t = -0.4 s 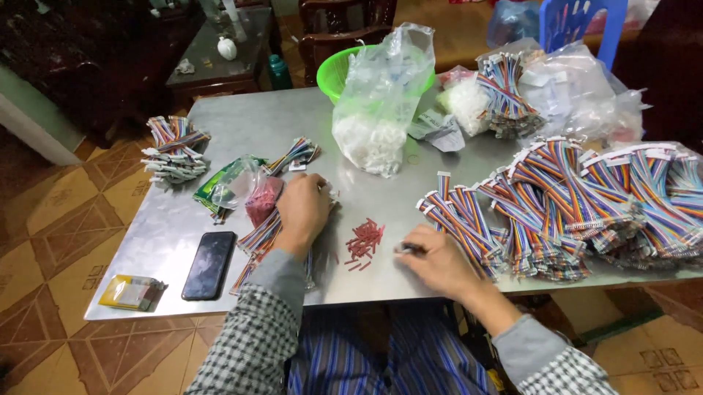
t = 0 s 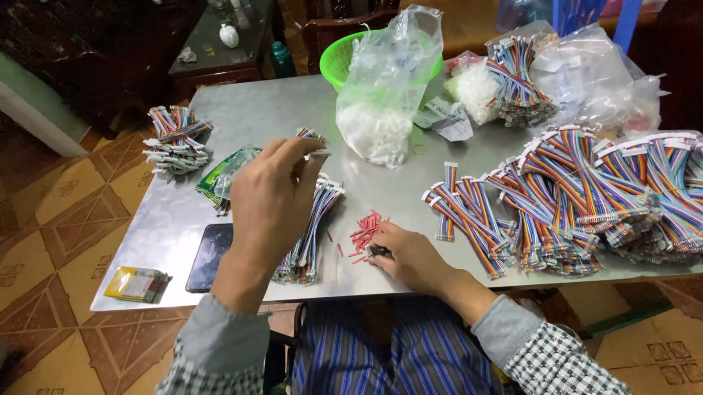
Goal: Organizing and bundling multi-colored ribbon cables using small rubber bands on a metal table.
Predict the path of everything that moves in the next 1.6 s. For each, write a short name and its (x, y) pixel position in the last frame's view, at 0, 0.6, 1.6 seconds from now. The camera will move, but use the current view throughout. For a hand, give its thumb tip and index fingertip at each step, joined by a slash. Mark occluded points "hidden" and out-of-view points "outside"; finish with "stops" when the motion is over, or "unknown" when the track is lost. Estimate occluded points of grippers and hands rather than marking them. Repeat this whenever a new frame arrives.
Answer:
multi-colored ribbon cable: (312, 146) (395, 219) (388, 257)
small black tool with metal tip: (379, 251) (441, 244) (410, 263)
left hand: (318, 161)/(320, 151) (365, 242)/(365, 232) (386, 261)/(388, 249)
right hand: (373, 260)/(373, 252) (432, 248)/(415, 242) (389, 268)/(384, 249)

